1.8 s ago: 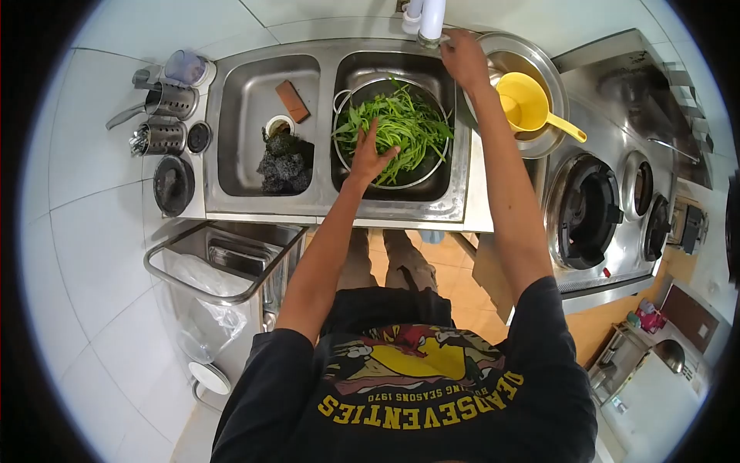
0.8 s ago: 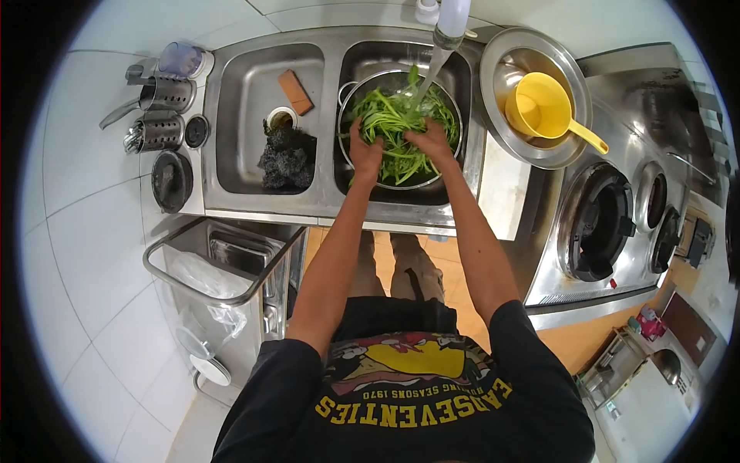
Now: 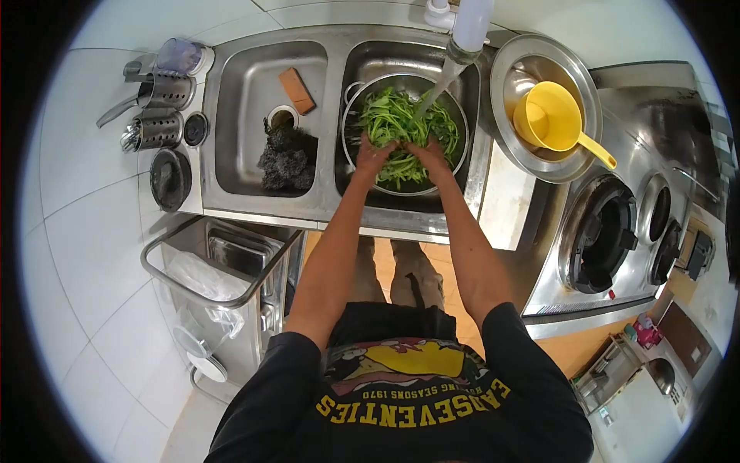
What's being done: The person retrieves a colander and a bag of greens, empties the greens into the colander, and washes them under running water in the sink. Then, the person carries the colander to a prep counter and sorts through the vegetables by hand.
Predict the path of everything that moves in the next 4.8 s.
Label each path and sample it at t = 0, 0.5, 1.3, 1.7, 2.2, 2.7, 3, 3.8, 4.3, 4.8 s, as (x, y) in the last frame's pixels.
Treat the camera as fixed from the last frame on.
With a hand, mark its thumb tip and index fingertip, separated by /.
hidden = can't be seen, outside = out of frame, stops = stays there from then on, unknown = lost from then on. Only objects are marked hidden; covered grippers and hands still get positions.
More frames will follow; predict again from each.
left hand: (400, 146)/(366, 130) (388, 136)/(369, 123) (390, 147)/(367, 135) (377, 145)/(356, 126) (400, 155)/(376, 139) (374, 154)/(355, 131) (404, 143)/(373, 133) (395, 143)/(359, 125) (387, 149)/(372, 137) (383, 137)/(355, 118)
right hand: (403, 144)/(428, 133) (417, 151)/(433, 129) (415, 136)/(429, 125) (410, 159)/(421, 137) (410, 140)/(438, 126) (423, 141)/(429, 125) (415, 143)/(451, 126) (428, 144)/(450, 125) (416, 147)/(420, 137) (418, 149)/(448, 129)

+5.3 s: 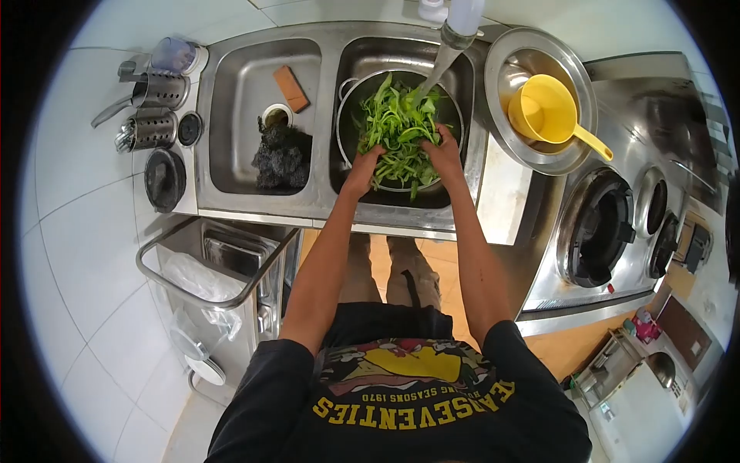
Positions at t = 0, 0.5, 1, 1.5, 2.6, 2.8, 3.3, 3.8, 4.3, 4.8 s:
left hand: (381, 150)/(371, 144) (383, 145)/(362, 117) (378, 144)/(358, 127) (378, 141)/(370, 124) (387, 139)/(359, 127) (386, 130)/(358, 119) (384, 144)/(368, 141) (369, 121)/(346, 122) (391, 145)/(372, 126) (383, 147)/(367, 126)
right hand: (421, 143)/(430, 127) (423, 142)/(443, 119) (414, 146)/(434, 128) (409, 164)/(398, 144) (417, 147)/(436, 125) (420, 128)/(444, 121) (414, 140)/(433, 123) (421, 136)/(430, 124) (406, 138)/(430, 128) (417, 141)/(446, 119)

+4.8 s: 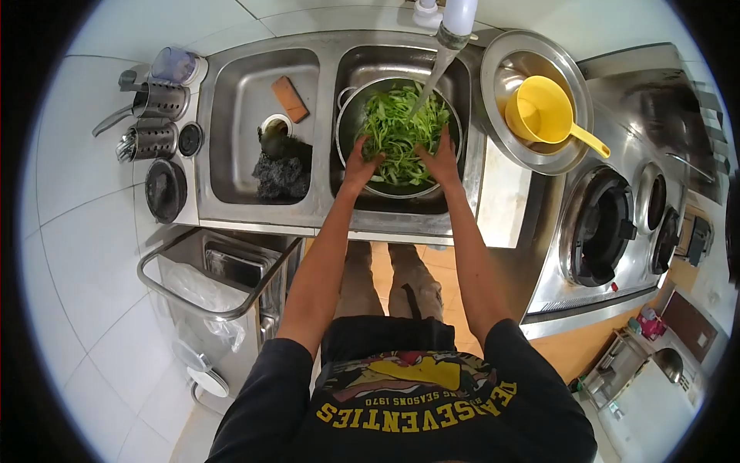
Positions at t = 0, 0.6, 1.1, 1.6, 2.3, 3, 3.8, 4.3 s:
left hand: (383, 154)/(367, 134) (378, 143)/(374, 137) (382, 136)/(383, 125) (393, 138)/(375, 127) (396, 142)/(391, 122) (406, 162)/(387, 132) (403, 153)/(377, 130) (396, 167)/(364, 135)
right hand: (416, 148)/(444, 125) (414, 137)/(432, 135) (425, 147)/(435, 142) (421, 144)/(439, 136) (404, 111)/(398, 122) (417, 152)/(440, 139) (416, 144)/(434, 139) (416, 154)/(441, 142)

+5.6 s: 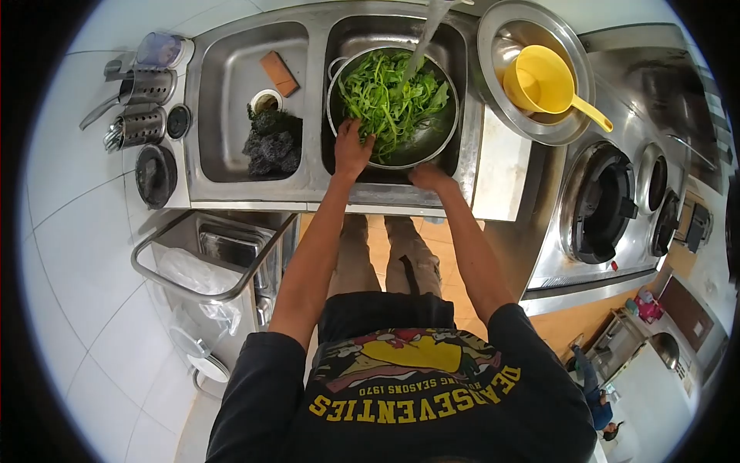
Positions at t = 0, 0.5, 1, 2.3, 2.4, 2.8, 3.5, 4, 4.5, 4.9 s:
left hand: (371, 135)/(356, 119) (381, 130)/(355, 106) (385, 122)/(361, 104) (383, 124)/(359, 102) (381, 125)/(357, 102) (369, 130)/(361, 124) (380, 112)/(347, 99) (362, 121)/(343, 108) (379, 113)/(356, 99) (368, 112)/(344, 107)
right hand: (410, 176)/(416, 179) (423, 131)/(420, 133) (395, 113)/(421, 114) (402, 118)/(420, 101) (402, 126)/(419, 103) (405, 148)/(420, 142) (399, 102)/(426, 102) (416, 114)/(438, 103) (401, 118)/(409, 115) (419, 120)/(436, 110)

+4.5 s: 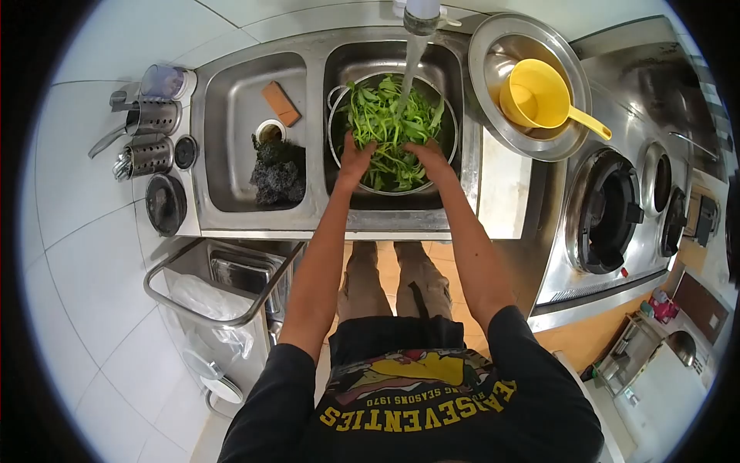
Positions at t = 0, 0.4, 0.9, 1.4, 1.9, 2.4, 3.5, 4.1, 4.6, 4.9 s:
left hand: (378, 141)/(357, 128) (368, 140)/(345, 135) (365, 139)/(346, 133) (370, 143)/(352, 130) (410, 167)/(410, 153) (390, 143)/(367, 137) (373, 145)/(360, 132) (371, 139)/(349, 131) (388, 141)/(355, 131) (386, 132)/(362, 123)
right hand: (402, 144)/(410, 140) (419, 145)/(436, 133) (392, 153)/(393, 150) (399, 143)/(401, 141) (389, 134)/(415, 114) (403, 134)/(428, 122) (413, 139)/(430, 133) (410, 140)/(437, 125) (406, 143)/(441, 127) (412, 141)/(434, 128)

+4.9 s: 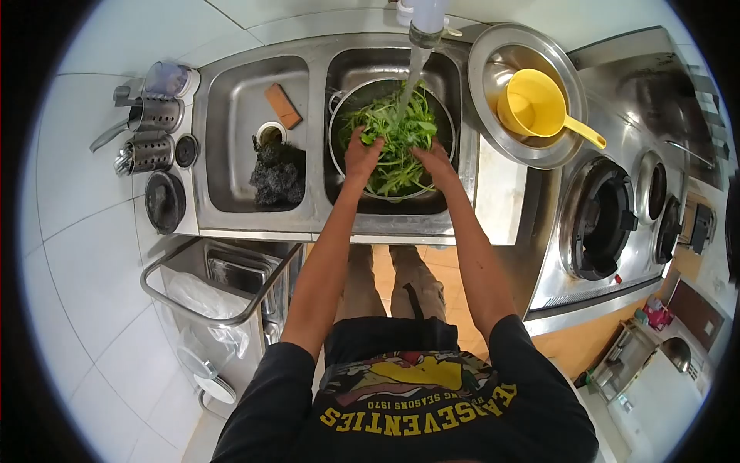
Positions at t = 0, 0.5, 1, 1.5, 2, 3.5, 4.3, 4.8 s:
left hand: (385, 138)/(362, 128) (390, 146)/(381, 120) (391, 160)/(386, 139) (388, 136)/(384, 113) (390, 156)/(364, 135) (388, 153)/(360, 138) (372, 153)/(364, 141) (378, 126)/(349, 128)
right hand: (410, 147)/(432, 135) (408, 119)/(404, 117) (424, 117)/(418, 112) (408, 128)/(402, 119) (410, 147)/(421, 131) (417, 132)/(428, 121) (389, 151)/(406, 121) (423, 143)/(436, 131)

